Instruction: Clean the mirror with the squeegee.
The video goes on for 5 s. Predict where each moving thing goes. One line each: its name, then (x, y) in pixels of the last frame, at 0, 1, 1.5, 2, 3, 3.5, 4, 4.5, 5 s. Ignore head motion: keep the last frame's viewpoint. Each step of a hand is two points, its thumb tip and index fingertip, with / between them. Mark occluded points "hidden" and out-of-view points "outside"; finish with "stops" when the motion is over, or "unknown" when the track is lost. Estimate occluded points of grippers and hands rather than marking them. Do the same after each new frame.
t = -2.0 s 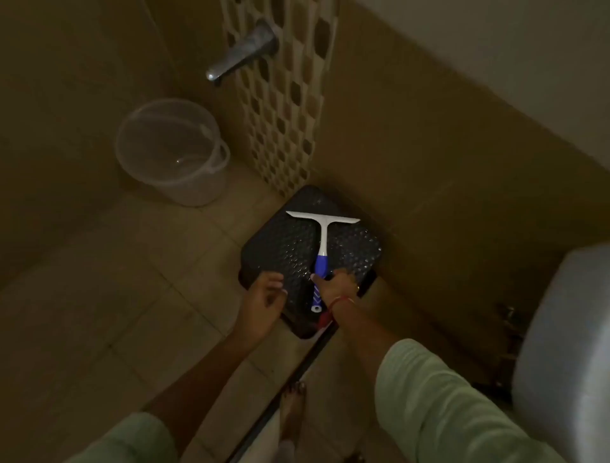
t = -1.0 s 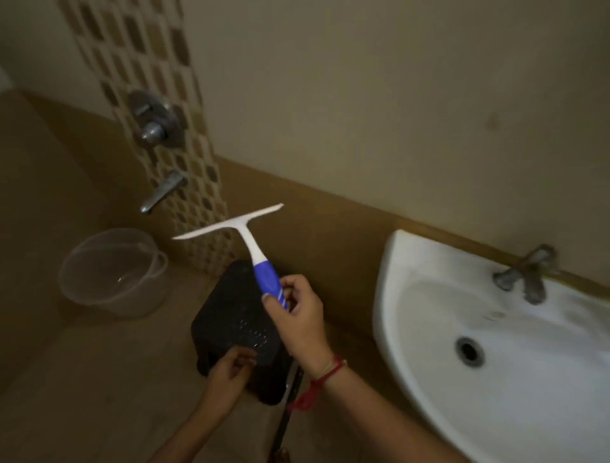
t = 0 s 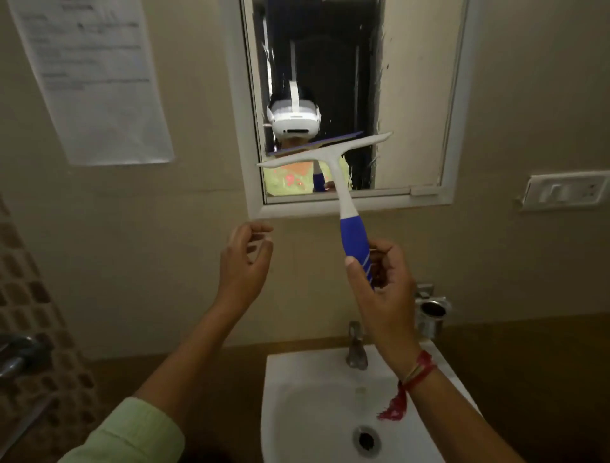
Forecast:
white squeegee with blue handle: (347, 204) outside outside outside outside (315, 9) (317, 22) (313, 34) (316, 56)
left hand: (268, 237)/(272, 230) (221, 58)/(205, 23) (234, 16)/outside (222, 21)/outside (225, 33)/outside (228, 46)/(221, 4) stops
right hand: (349, 256)/(361, 243) (337, 64)/(360, 26) outside outside (303, 36)/outside (307, 73)/(325, 30) (309, 82)/(329, 40) (305, 93)/(324, 53) (306, 113)/(323, 76)

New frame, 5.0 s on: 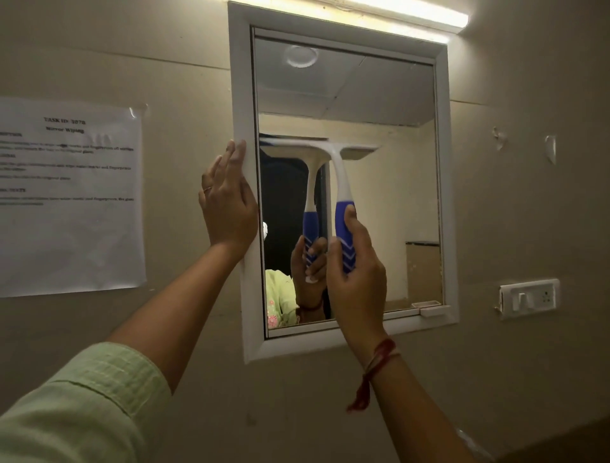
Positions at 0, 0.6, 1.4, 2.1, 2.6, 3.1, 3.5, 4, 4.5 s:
white squeegee with blue handle: (343, 190) (343, 240) (344, 226) (347, 278) (346, 288) (346, 285) (343, 275) (346, 283) (348, 278)
right hand: (331, 241)/(351, 208) (328, 295)/(342, 262) (332, 280)/(346, 247) (334, 336)/(349, 302) (333, 346)/(349, 311) (334, 342)/(348, 307) (329, 330)/(347, 298) (334, 338)/(355, 305) (340, 338)/(358, 300)

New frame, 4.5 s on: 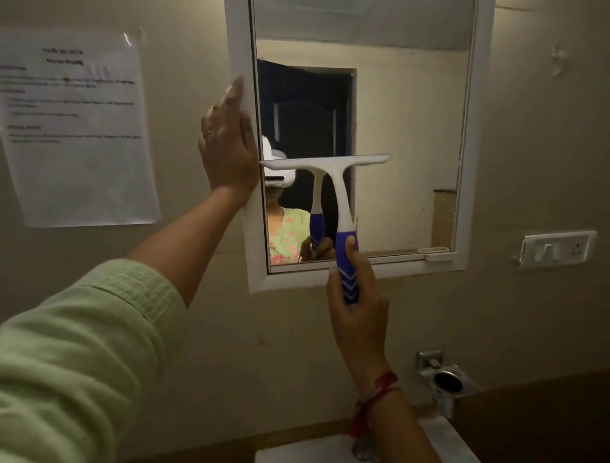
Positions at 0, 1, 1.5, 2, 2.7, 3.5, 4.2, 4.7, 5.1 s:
white squeegee with blue handle: (344, 219) (353, 273) (349, 269) (346, 264) (346, 278) (346, 293) (345, 320) (348, 321) (397, 259)
right hand: (332, 275)/(353, 241) (340, 331)/(359, 292) (333, 328)/(353, 290) (329, 322)/(348, 286) (331, 340)/(351, 303) (333, 358)/(350, 314) (330, 379)/(350, 339) (328, 382)/(346, 342) (369, 317)/(400, 283)

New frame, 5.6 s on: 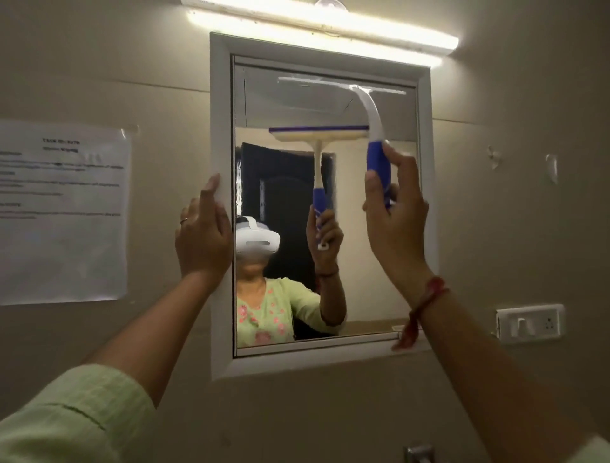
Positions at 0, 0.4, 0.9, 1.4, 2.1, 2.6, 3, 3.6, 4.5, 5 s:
white squeegee with blue handle: (376, 132) (371, 115) (366, 124) (362, 147) (368, 217) (370, 256) (377, 273) (378, 305) (379, 329) (379, 345)
right hand: (372, 173)/(382, 149) (365, 142)/(380, 123) (360, 153)/(372, 135) (358, 176)/(366, 158) (364, 255)/(372, 229) (363, 297)/(372, 271) (370, 315)/(378, 288) (370, 351)/(380, 324) (371, 374)/(379, 347) (368, 393)/(376, 366)

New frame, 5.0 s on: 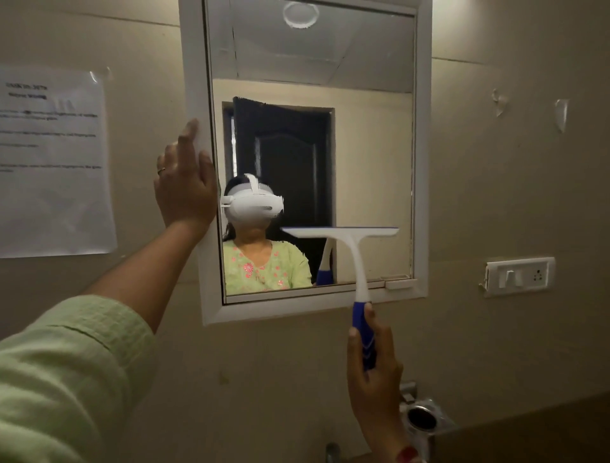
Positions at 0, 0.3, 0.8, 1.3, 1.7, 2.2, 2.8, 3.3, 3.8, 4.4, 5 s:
white squeegee with blue handle: (361, 289) (362, 262) (360, 277) (359, 289) (362, 273) (363, 281) (369, 307) (370, 324) (358, 333) (367, 311) (372, 316)
left hand: (200, 152)/(190, 123) (199, 153)/(190, 122) (199, 159)/(190, 126) (204, 176)/(194, 143) (202, 177)/(194, 143) (199, 176)/(192, 143) (190, 182)/(178, 148) (192, 187)/(192, 149) stops
right hand: (349, 333)/(357, 308) (352, 306)/(361, 280) (349, 324)/(360, 295) (350, 336)/(358, 308) (350, 320)/(360, 293) (355, 328)/(361, 302) (356, 354)/(364, 326) (357, 371)/(367, 342) (345, 382)/(354, 347) (360, 359)/(365, 330) (366, 365)/(375, 332)

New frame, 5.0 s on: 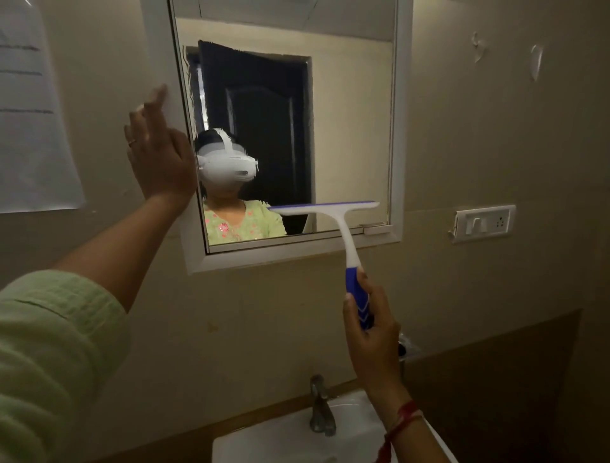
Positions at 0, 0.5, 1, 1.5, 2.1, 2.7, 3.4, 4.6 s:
white squeegee with blue handle: (352, 256) (365, 186) outside outside outside (373, 61) (369, 71) (365, 183)
right hand: (346, 298)/(354, 269) (350, 237)/(371, 204) (367, 38)/(398, 1) outside (374, 9)/outside (369, 98)/(384, 74) (364, 110)/(379, 87) (360, 222)/(372, 196)

